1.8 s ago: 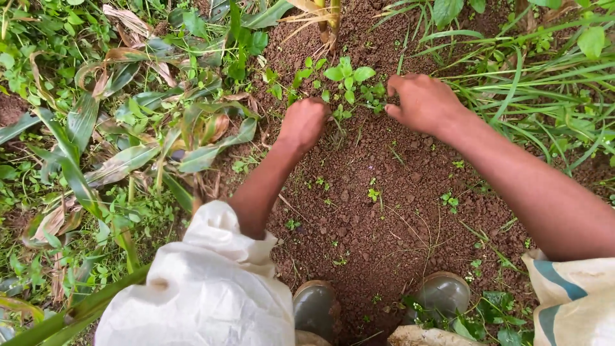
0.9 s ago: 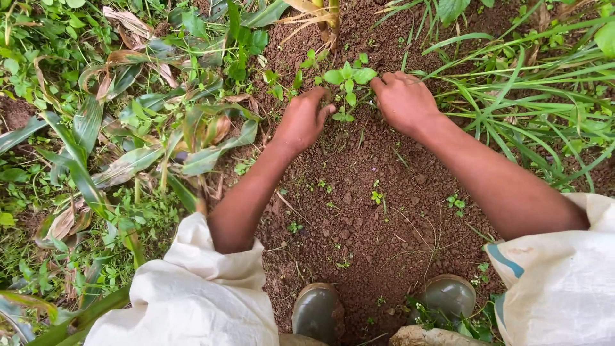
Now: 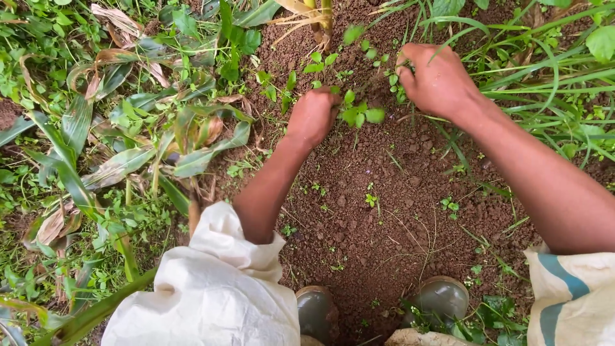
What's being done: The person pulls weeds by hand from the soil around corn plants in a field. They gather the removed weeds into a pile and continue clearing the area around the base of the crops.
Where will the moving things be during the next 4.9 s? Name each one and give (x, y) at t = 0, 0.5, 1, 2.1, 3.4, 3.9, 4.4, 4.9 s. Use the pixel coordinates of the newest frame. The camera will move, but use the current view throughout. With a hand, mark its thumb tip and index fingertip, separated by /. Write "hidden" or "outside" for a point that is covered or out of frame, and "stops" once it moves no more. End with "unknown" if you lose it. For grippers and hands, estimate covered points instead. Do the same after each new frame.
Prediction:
broad-leaved weed seedling: (357, 111) (350, 105) (278, 61) hidden hidden hidden hidden hidden
weed sprig with small round leaves: (375, 58) (389, 56) (341, 114) hidden hidden hidden hidden hidden
small weed with pointed leaves: (318, 63) (318, 63) (318, 63) (318, 63) (296, 49) (316, 63) (323, 64) hidden
left hand: (337, 107)/(341, 104) (321, 111)/(336, 113) (279, 114)/(278, 127) (206, 56)/(94, 8) (283, 134)/(294, 133) (267, 137)/(274, 150) (255, 120)/(259, 128) (252, 137)/(242, 138)
right hand: (402, 72)/(406, 81) (415, 85)/(415, 56) (380, 125)/(370, 117) (328, 99)/(322, 103) (334, 71)/(323, 78) (338, 100)/(330, 95) (345, 108)/(340, 119) (324, 47)/(303, 15)

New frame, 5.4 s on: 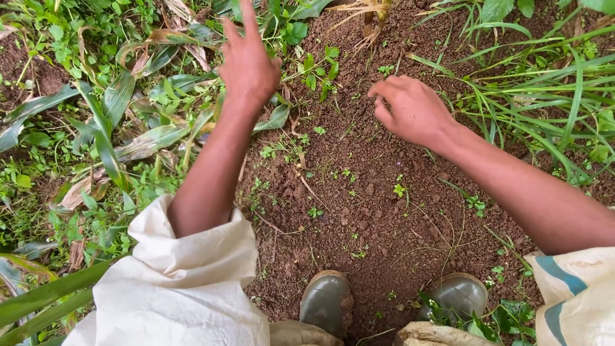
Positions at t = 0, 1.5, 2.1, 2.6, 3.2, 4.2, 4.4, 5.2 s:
left hand: (272, 69)/outside (328, 117)/(344, 121) (309, 92)/(314, 103) (249, 16)/(251, 7) (348, 138)/(355, 123) (362, 141)/(365, 144) (366, 136)/(369, 139) (376, 107)/(387, 100)
right hand: (378, 106)/(369, 97) (371, 86)/(370, 91) (381, 89)/(382, 105) (397, 55)/(385, 47) (413, 127)/(413, 111) (397, 121)/(395, 119) (404, 120)/(401, 122) (403, 101)/(398, 96)

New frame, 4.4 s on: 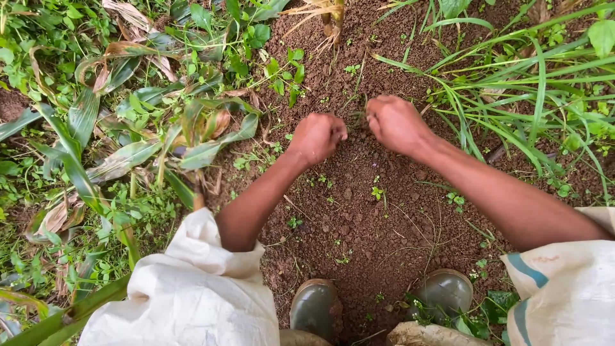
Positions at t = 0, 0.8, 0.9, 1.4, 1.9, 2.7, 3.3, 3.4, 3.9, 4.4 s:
thin grass weed: (357, 106) (360, 94) (359, 94) (355, 94) (335, 58) hidden hidden hidden hidden hidden
left hand: (338, 140)/(342, 142) (345, 109)/(356, 101) (347, 108)/(357, 100) (341, 109)/(349, 106) (309, 85)/(312, 82) (287, 145)/(282, 149) (264, 105)/(260, 80) (265, 130)/(271, 110) (263, 138)/(262, 133) (282, 154)/(280, 138)
right hand: (376, 121)/(373, 123) (372, 100)/(368, 96) (371, 99)/(366, 96) (367, 100)/(362, 99) (368, 70)/(362, 79) (328, 82)/(307, 37) (339, 106)/(327, 93) (340, 119)/(326, 106) (308, 141)/(303, 123) (300, 136)/(297, 130)

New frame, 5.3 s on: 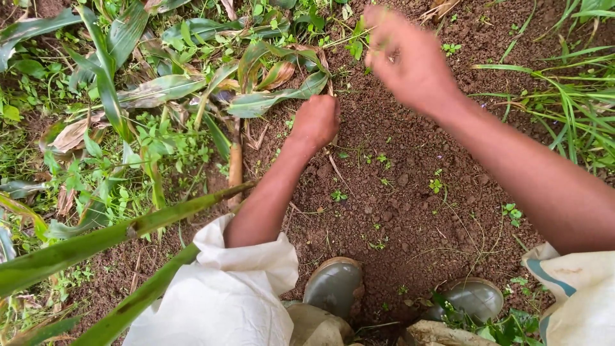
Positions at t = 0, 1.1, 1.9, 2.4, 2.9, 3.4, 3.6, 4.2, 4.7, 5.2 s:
left hand: (322, 121)/(334, 125) (338, 128)/(345, 117) (318, 121)/(322, 112) (334, 132)/(328, 114) (313, 128)/(318, 124) (323, 143)/(321, 141) (319, 139)/(319, 140) (340, 123)/(340, 132) (334, 75)/(310, 30) (330, 146)/(328, 124)
right hand: (370, 56)/(374, 54) (365, 152)/(362, 131) (369, 152)/(365, 151) (391, 102)/(382, 106) (387, 116)/(382, 120) (384, 120)/(380, 126) (384, 126)/(380, 132) (383, 97)/(373, 105) (377, 96)/(372, 77) (363, 124)/(356, 111)

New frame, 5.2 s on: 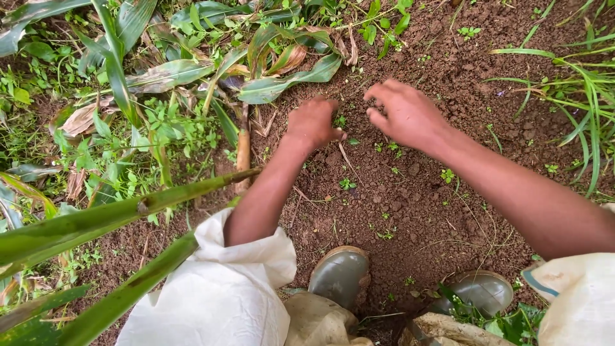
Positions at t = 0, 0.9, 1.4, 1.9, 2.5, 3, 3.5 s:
left hand: (340, 135)/(338, 113) (318, 131)/(323, 129) (324, 124)/(324, 126) (324, 114)/(327, 113) (331, 116)/(332, 121) (331, 121)/(332, 124) (366, 111)/(364, 122)
right hand: (374, 112)/(368, 99) (351, 129)/(349, 127) (352, 119)/(349, 125) (351, 112)/(350, 114) (398, 136)/(403, 137) (410, 37)/outside (422, 24)/outside

